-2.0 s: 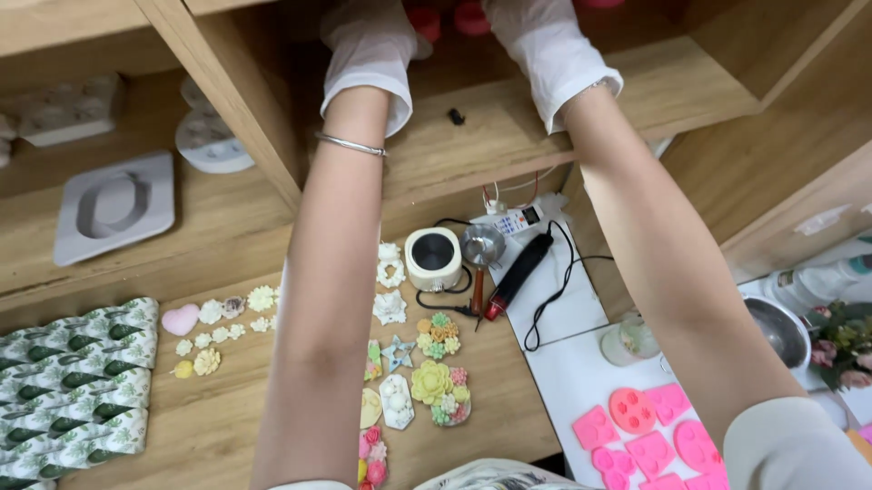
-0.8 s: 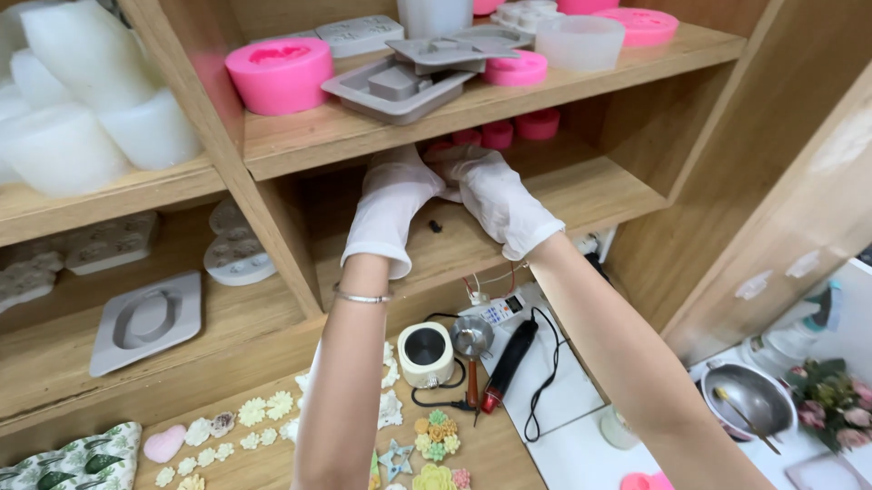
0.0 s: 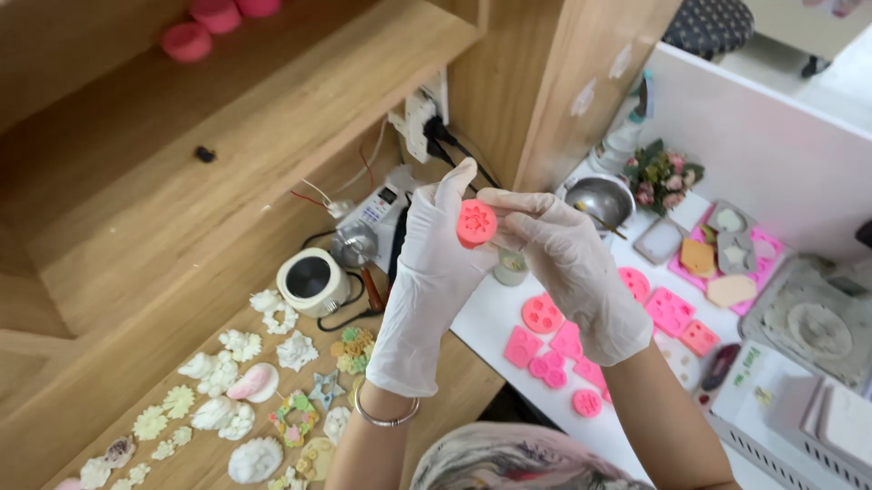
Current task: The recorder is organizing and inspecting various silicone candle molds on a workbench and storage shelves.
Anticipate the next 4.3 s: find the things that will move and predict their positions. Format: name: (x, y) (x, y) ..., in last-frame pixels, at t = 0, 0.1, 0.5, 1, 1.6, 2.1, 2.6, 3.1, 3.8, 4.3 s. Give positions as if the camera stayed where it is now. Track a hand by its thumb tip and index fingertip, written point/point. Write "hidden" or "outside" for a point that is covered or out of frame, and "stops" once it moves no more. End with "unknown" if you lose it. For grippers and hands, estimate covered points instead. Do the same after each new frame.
small round coral flower mold: (476, 222) (517, 247) (604, 346) (631, 433) (599, 420) (606, 420) hidden hidden hidden hidden
left hand: (486, 233)/(465, 166) (537, 260)/(519, 193) (625, 359)/(634, 290) (598, 402)/(607, 371) (593, 396)/(603, 376) (593, 392)/(599, 357) (483, 357)/(477, 325) (246, 331)/(223, 304) (185, 89)/(152, 73) (171, 64)/(123, 39)
right hand: (513, 216)/(495, 201) (562, 241)/(546, 228) (641, 334)/(626, 321) (662, 419)/(661, 414) (624, 409)/(625, 404) (624, 415)/(653, 414) (542, 352)/(535, 345) (364, 308)/(350, 303) (181, 57)/(192, 58) (196, 69)/(202, 67)

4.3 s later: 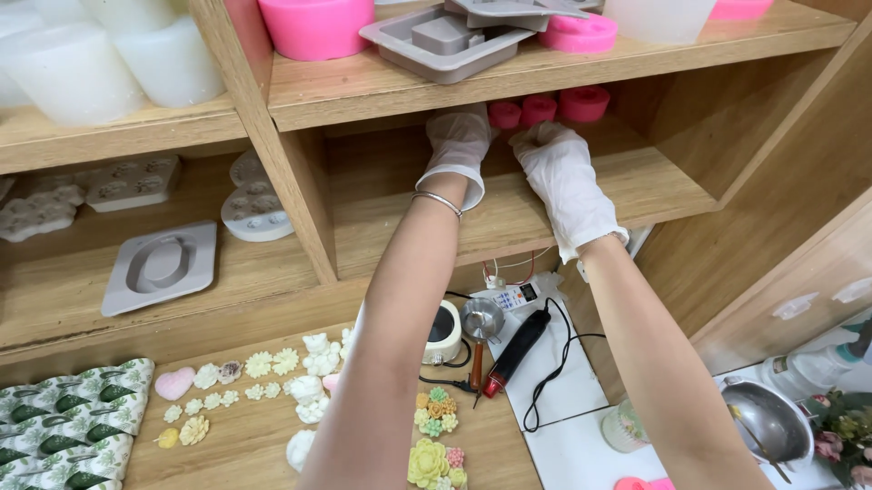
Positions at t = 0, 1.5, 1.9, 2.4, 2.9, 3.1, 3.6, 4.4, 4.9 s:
left hand: (490, 128)/(472, 102) outside/(803, 465) outside outside outside outside outside (645, 439)/(660, 424) (573, 187)/(554, 166)
right hand: (517, 142)/(519, 141) outside/(755, 480) outside outside outside outside outside outside/(687, 483) (603, 205)/(588, 191)

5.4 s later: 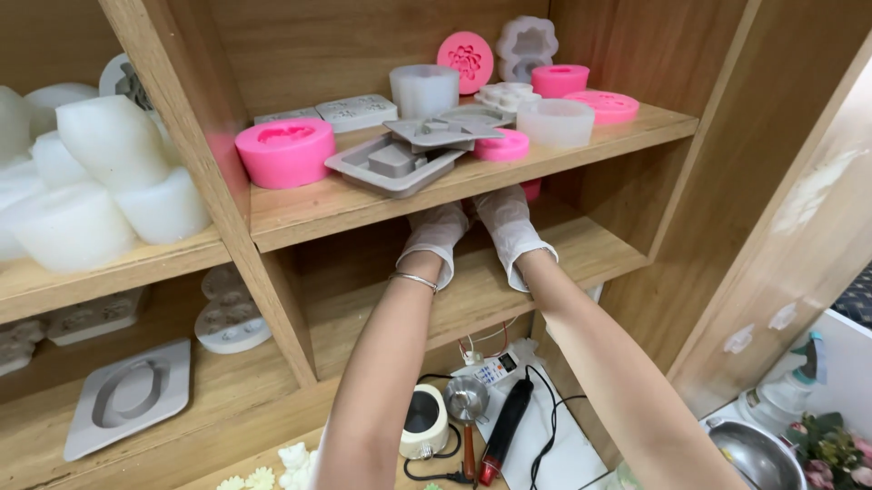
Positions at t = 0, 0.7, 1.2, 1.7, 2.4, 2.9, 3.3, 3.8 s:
round hot pink flower mold: hidden hidden (537, 311) outside outside outside outside outside
left hand: (460, 200)/(450, 178) (457, 212)/(447, 198) (545, 332)/(524, 283) outside outside outside outside outside
right hand: (479, 181)/(472, 174) (488, 201)/(493, 201) (588, 300)/(561, 284) outside outside outside outside outside

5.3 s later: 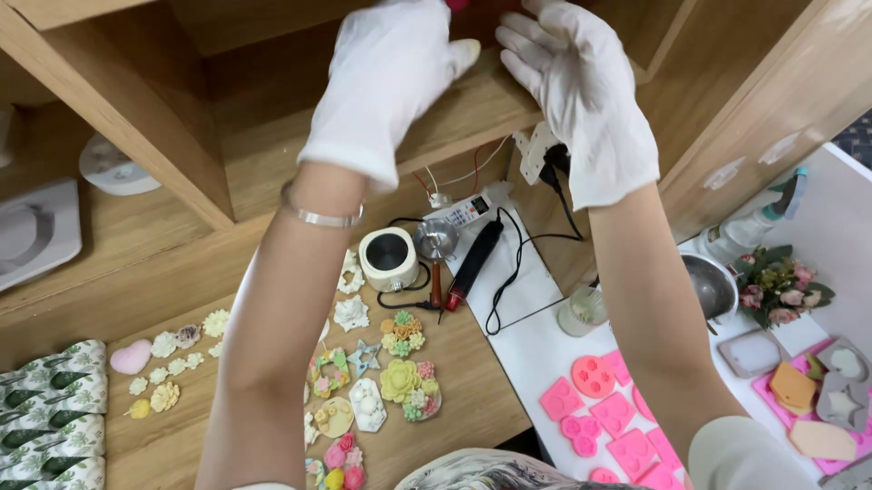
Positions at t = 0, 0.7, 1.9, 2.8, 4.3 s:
tall round pink rosebud mold: hidden outside (669, 306) outside hidden
left hand: (485, 48)/(446, 44) outside (664, 332)/(668, 244) outside/(708, 484) (606, 448)/(608, 419)
right hand: (559, 15)/outside outside (730, 307)/(677, 275) outside outside

